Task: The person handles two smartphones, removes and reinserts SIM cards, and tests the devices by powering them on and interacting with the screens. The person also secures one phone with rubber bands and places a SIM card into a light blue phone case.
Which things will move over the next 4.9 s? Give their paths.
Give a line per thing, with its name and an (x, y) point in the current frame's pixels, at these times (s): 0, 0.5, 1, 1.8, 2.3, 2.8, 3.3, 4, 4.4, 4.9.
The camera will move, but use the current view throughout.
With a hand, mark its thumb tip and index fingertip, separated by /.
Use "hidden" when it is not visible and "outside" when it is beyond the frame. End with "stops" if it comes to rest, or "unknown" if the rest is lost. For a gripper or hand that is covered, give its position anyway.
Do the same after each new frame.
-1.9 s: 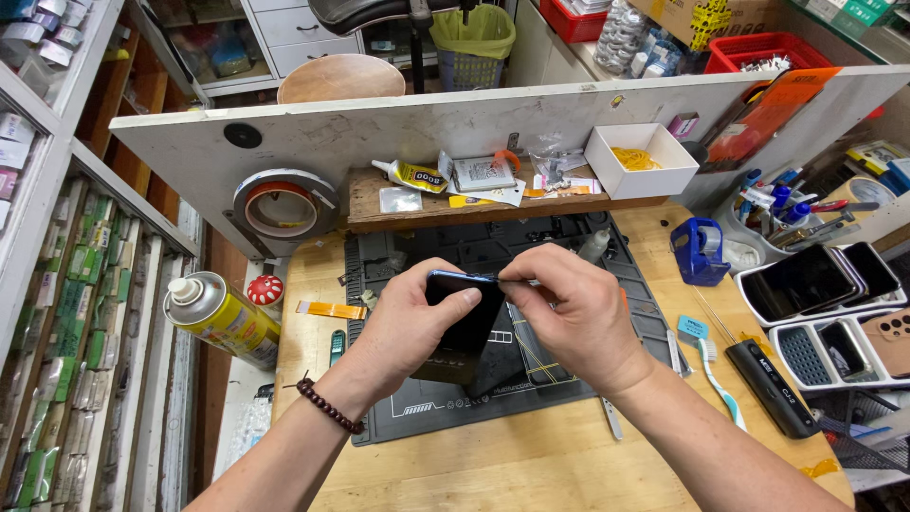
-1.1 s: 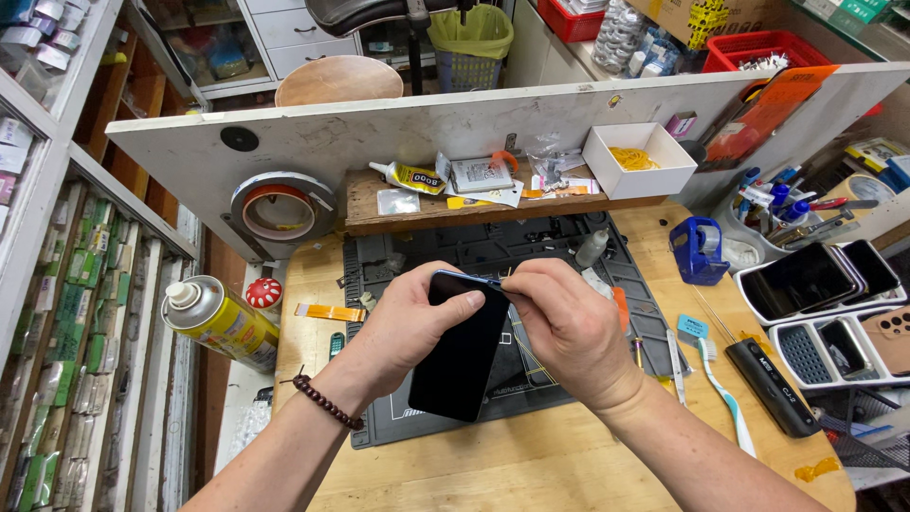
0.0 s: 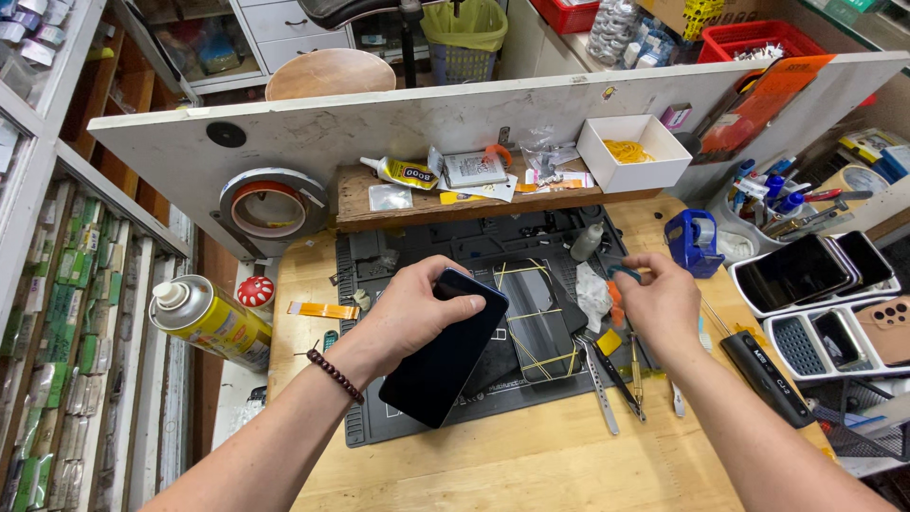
dark blue smartphone: (444, 350) (434, 332) (391, 356) (391, 346) (398, 330) (397, 330) (401, 339) (393, 356) (381, 347) (381, 347)
teal pry pick: (623, 274) (637, 314) stops
left hand: (482, 305)/(473, 293) (480, 313)/(481, 280) (440, 325)/(436, 292) (440, 324)/(440, 290) (451, 300)/(445, 267) (448, 292)/(442, 265) (450, 302)/(449, 278) (423, 316)/(401, 290) (426, 260)/(454, 273) (444, 271)/(461, 252)
right hand: (617, 277)/(625, 264) (502, 297)/(494, 304) (462, 317)/(463, 322) (455, 309)/(450, 316) (468, 283)/(467, 292) (460, 273)/(459, 284) (469, 270)/(472, 290) (483, 268)/(487, 283) (474, 262)/(475, 266) (470, 286)/(469, 263)

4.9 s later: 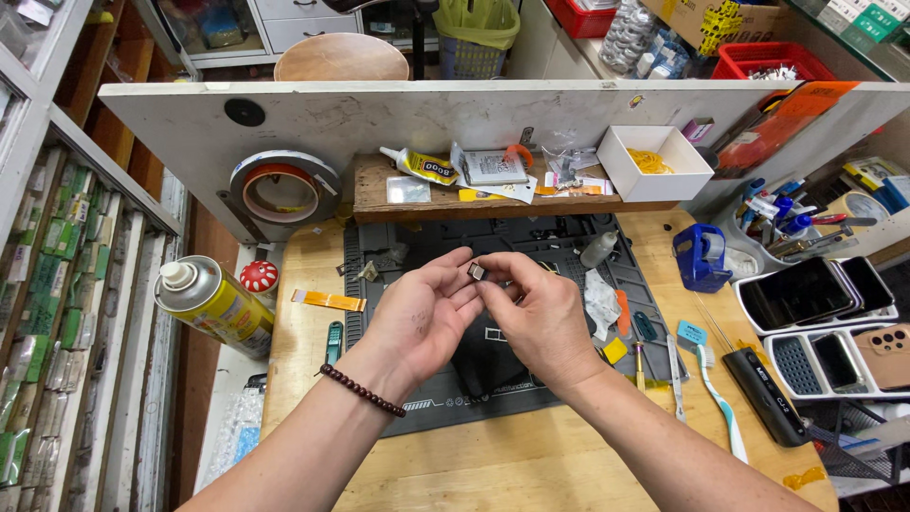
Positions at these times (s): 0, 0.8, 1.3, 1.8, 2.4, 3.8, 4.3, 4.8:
black SIM tray: (478, 272) (488, 290) (507, 287) (505, 284) (504, 290) stops
small white SIM card: (476, 272) (487, 289) (506, 286) (502, 283) (503, 290) stops
teal pry pick: (644, 327) (644, 327) (644, 327) (643, 316) (527, 292) stops
left hand: (454, 268)/(471, 251) (475, 286)/(481, 274) (500, 291)/(505, 284) (497, 287)/(499, 274) (501, 290)/(501, 283) stops
right hand: (482, 286)/(482, 262) (513, 290)/(509, 271) (647, 325)/(649, 319) (629, 324)/(644, 314) (527, 290)/(525, 276) stops

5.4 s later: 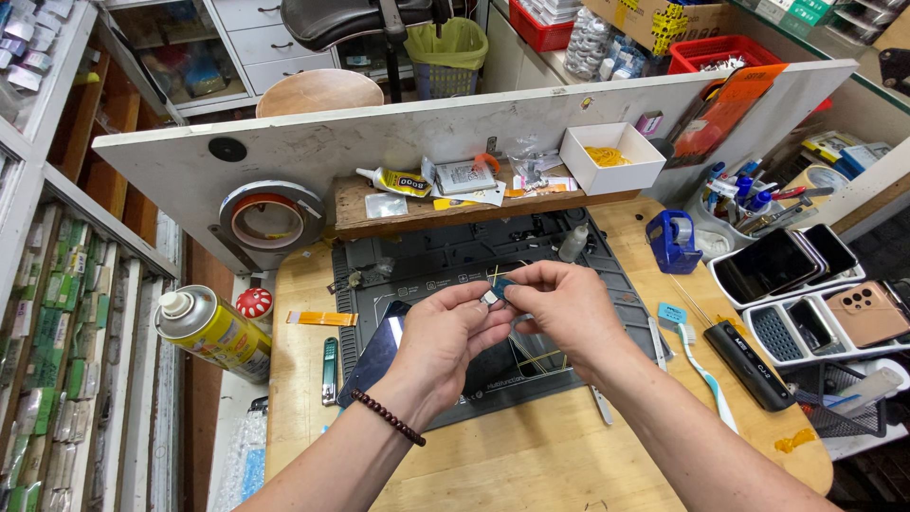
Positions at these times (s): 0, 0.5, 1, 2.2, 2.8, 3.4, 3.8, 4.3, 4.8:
black SIM tray: (491, 299) (488, 300) (485, 300) (440, 316) (438, 316) (451, 311) (465, 292) stops
small white SIM card: (489, 297) (488, 298) hidden (439, 316) (444, 314) (450, 311) (465, 291) stops
left hand: (483, 303)/(494, 288) (484, 302)/(494, 287) (482, 302)/(490, 289) (436, 323)/(438, 306) (399, 341)/(405, 325) (395, 339)/(400, 319) (447, 293)/(454, 279) stops
right hand: (507, 288)/(503, 284) (507, 290)/(503, 285) (501, 293)/(495, 287) (488, 304)/(483, 297) (447, 314)/(450, 313) (461, 310)/(462, 316) (479, 293)/(488, 299) (482, 295)/(484, 303) (482, 297)/(478, 286)

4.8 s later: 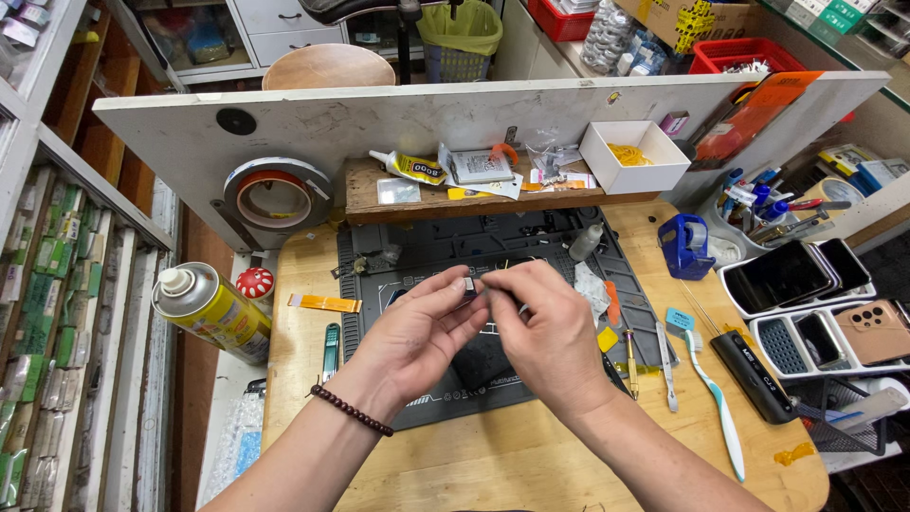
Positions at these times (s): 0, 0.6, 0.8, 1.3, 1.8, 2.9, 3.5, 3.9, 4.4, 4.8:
black SIM tray: (469, 287) (470, 282) (471, 281) (471, 283) (475, 289) (496, 304) (491, 294) (483, 293) (492, 302) (497, 307)
small white SIM card: (468, 284) (467, 279) (469, 279) (470, 281) (473, 289) hidden (459, 312) (456, 307) (468, 312) (474, 316)
teal pry pick: hidden (485, 274) (486, 274) (487, 279) (489, 284) hidden (643, 323) stops
left hand: (455, 283)/(463, 271) (453, 280)/(465, 268) (456, 279)/(466, 266) (457, 281)/(468, 270) (465, 289)/(479, 275) (487, 303)/(493, 290) (443, 286)/(461, 292) (365, 277)/(459, 286) (377, 278)/(472, 296) (388, 278)/(479, 299)
right hand: (493, 294)/(489, 282) (492, 283)/(493, 265) (492, 283)/(492, 264) (491, 282)/(491, 272) (496, 292)/(494, 278) (636, 304)/(647, 288) (503, 303)/(501, 305) (501, 296)/(509, 310) (509, 308)/(517, 321) (514, 312)/(513, 319)

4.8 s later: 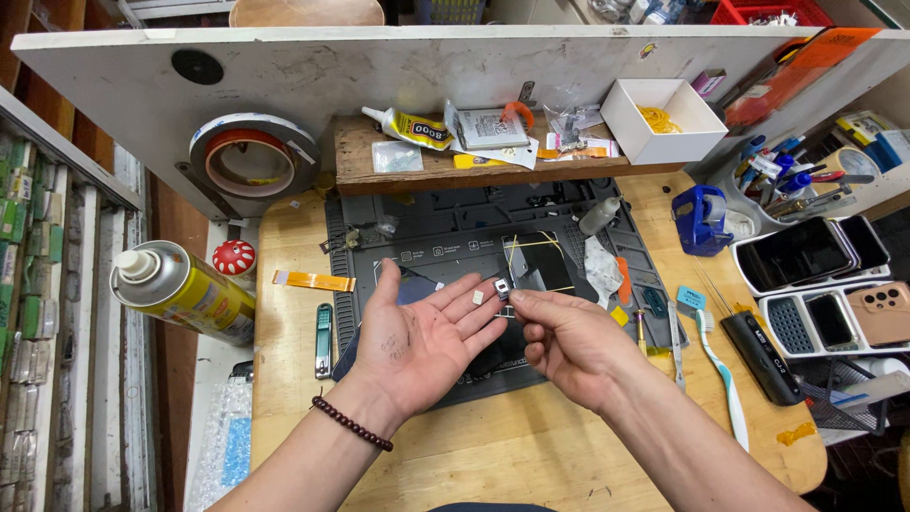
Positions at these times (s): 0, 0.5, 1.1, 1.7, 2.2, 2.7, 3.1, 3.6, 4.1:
black SIM tray: (502, 287) (482, 278) (397, 320) hidden hidden hidden hidden hidden hidden
small white SIM card: (478, 297) (406, 280) (355, 300) (409, 288) (461, 277) (472, 275) (481, 273) stops
silver dual-slot SIM tray: (506, 311) (506, 311) (506, 311) (495, 313) (512, 285) (516, 283) (511, 287) (511, 282) (499, 287)
left hand: (385, 257)/(482, 279) (396, 278)/(407, 260) (345, 305)/(351, 288) (419, 285)/(421, 276) (453, 281)/(461, 267) (473, 273)/(474, 266) (478, 280)/(480, 265) (478, 280)/(482, 274) (478, 273)/(479, 263)
right hand: (521, 294)/(519, 300) (496, 286)/(495, 289) (412, 311)/(413, 305) (501, 312)/(504, 302) (519, 272)/(514, 261) (527, 271)/(525, 270) (520, 275)/(521, 273) (520, 275)/(524, 275) (504, 283)/(509, 284)

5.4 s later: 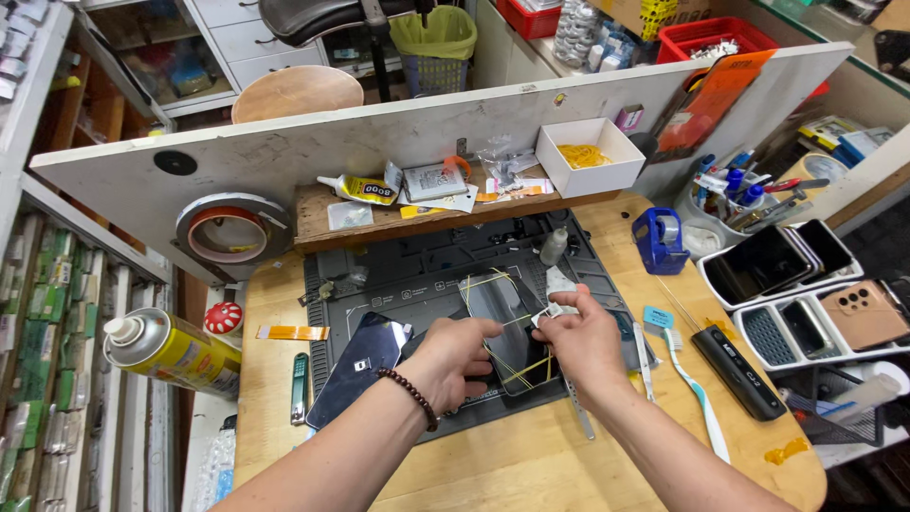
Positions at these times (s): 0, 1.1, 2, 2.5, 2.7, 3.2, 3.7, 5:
smartphone wrapped in rubber bands: (509, 331) (501, 328) (470, 298) (467, 305) (462, 306) (465, 318) (467, 321) (451, 303)
silver dual-slot SIM tray: (547, 314) (526, 295) (553, 297) hidden hidden hidden hidden hidden
left hand: (496, 328)/(484, 340) (451, 334)/(471, 316) (455, 302)/(460, 299) (433, 280)/(455, 272) (429, 279)/(452, 268) (408, 248)/(422, 228) (413, 239)/(437, 236) (398, 235)/(422, 223)
right hand: (541, 320)/(550, 298) (527, 303)/(525, 281) (543, 308)/(544, 277) (496, 338)/(504, 273) (491, 338)/(498, 271) (493, 347)/(499, 277) (487, 309)/(496, 244) (461, 391)/(476, 284)

